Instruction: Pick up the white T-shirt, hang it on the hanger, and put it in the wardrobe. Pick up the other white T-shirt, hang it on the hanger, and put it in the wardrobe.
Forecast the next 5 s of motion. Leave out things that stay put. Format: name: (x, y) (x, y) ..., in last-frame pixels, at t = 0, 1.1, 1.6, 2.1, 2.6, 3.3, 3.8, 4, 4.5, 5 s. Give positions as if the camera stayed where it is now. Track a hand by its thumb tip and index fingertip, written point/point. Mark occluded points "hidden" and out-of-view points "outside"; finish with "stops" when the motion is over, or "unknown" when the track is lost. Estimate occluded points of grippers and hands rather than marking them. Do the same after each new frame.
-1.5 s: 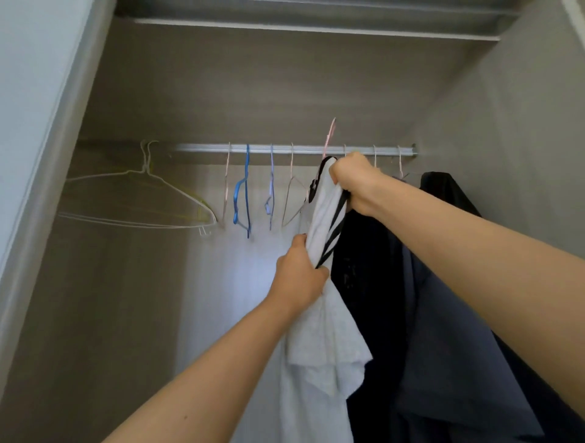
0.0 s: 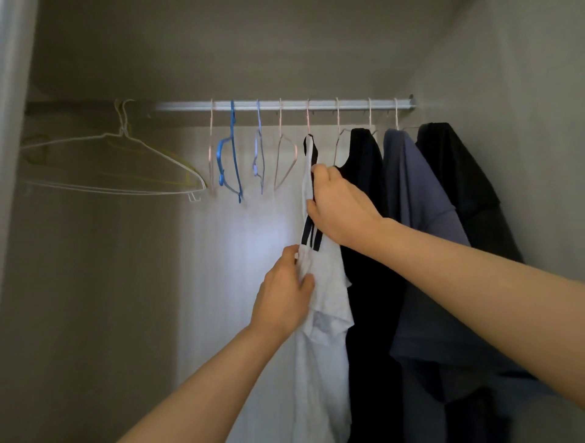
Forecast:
white T-shirt with black stripes: (324, 301) (372, 403) hidden hidden hidden hidden hidden hidden hidden hidden
left hand: (308, 271)/(303, 247) outside unknown
right hand: (312, 197)/(316, 176) outside unknown

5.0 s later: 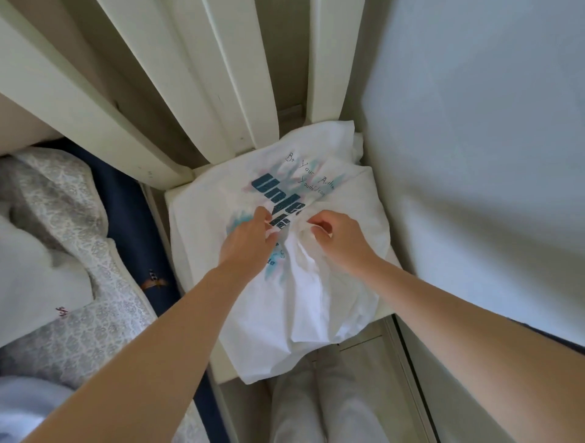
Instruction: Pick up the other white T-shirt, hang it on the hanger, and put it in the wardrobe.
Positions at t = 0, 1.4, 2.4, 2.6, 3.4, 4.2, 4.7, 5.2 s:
white T-shirt with teal print: (288, 247) (288, 267) outside outside hidden hidden hidden hidden
left hand: (273, 228)/(268, 221) (259, 245)/(257, 261) unknown
right hand: (316, 226)/(308, 221) (330, 168)/(344, 174) outside outside unknown

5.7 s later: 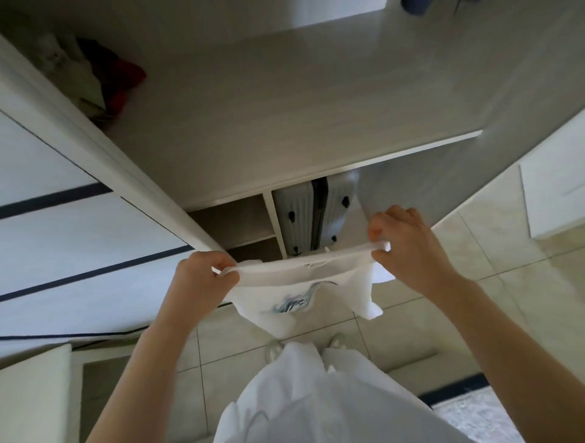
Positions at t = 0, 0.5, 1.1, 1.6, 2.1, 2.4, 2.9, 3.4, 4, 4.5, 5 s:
white T-shirt with teal print: (302, 292) (343, 258) (389, 203) (415, 155) (410, 30) outside outside hidden hidden hidden hidden
left hand: (232, 269)/(238, 271) (265, 239)/(268, 236) (333, 168)/(330, 178) (305, 59)/(313, 66) outside unknown
right hand: (383, 249)/(374, 236) (407, 215)/(397, 220) (445, 155)/(440, 148) (468, 48)/(462, 46) outside outside unknown

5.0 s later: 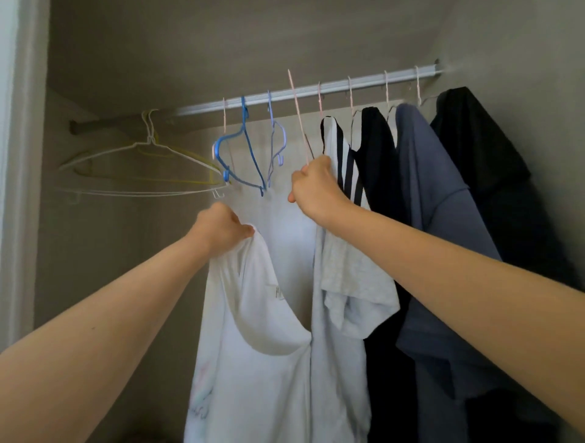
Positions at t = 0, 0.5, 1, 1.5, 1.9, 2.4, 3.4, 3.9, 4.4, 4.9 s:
white T-shirt with teal print: (251, 361) outside outside outside outside outside outside outside outside outside
pink wire hanger: (303, 132) (521, 173) hidden (415, 407) (300, 376) (275, 335) (204, 324) (160, 334) (207, 342) (228, 272)
left hand: (253, 225)/(239, 238) (257, 233)/(231, 255) (172, 304)/(154, 307) (150, 324)/(134, 346) (201, 304)/(191, 318) (222, 286)/(218, 298) (168, 285)/(174, 294) (127, 312)/(133, 314) (176, 319)/(179, 328) (113, 289)/(101, 314)
right hand: (301, 170)/(306, 169) (398, 238)/(382, 253) (487, 300)/(478, 328) (419, 339)/(419, 368) (359, 348)/(351, 372) (377, 332)/(376, 368) outside (346, 408)/(377, 412) (302, 354)/(333, 371) (334, 297)/(329, 278)

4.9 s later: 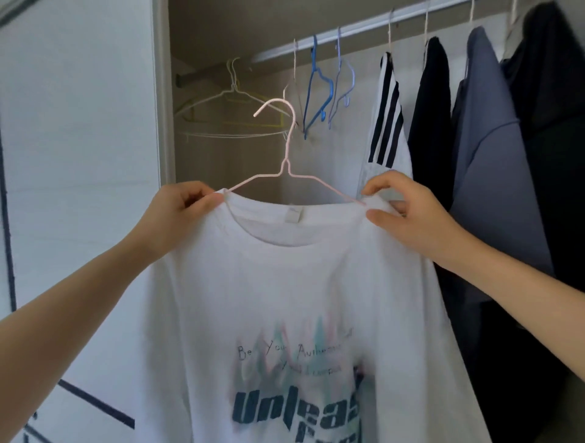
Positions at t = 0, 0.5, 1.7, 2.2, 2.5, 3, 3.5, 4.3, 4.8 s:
white T-shirt with teal print: (297, 338) (286, 307) (405, 250) (381, 212) (364, 192) (370, 186) (369, 202) (335, 250) (335, 250)
pink wire hanger: (287, 183) (283, 162) (373, 70) (365, 14) (365, 24) (356, 55) (346, 62) (346, 62) hidden
left hand: (220, 194)/(215, 208) (220, 177)/(224, 190) (371, 126)/(383, 126) (365, 163)/(354, 104) (336, 152)/(343, 145) (346, 155)/(350, 160) (344, 168)/(336, 178) (311, 229)/(316, 223) (257, 341)/(258, 333)
right hand: (365, 212)/(362, 198) (380, 183)/(371, 205) (428, 48)/(428, 41) (361, 28)/(367, 39) (370, 40)/(375, 42) (377, 64)/(375, 70) (353, 85)/(363, 75) (335, 209)/(332, 172) (312, 321)/(309, 294)

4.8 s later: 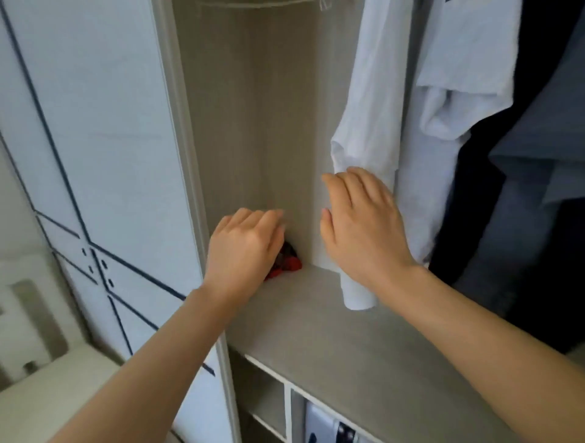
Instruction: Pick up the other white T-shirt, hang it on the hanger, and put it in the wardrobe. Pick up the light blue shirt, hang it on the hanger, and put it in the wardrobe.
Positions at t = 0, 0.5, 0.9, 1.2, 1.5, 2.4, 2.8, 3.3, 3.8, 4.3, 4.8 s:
left hand: (275, 225)/(277, 218) outside outside outside outside outside outside outside outside outside outside
right hand: (335, 208)/(334, 179) outside/(255, 434) outside outside outside outside outside outside outside outside outside

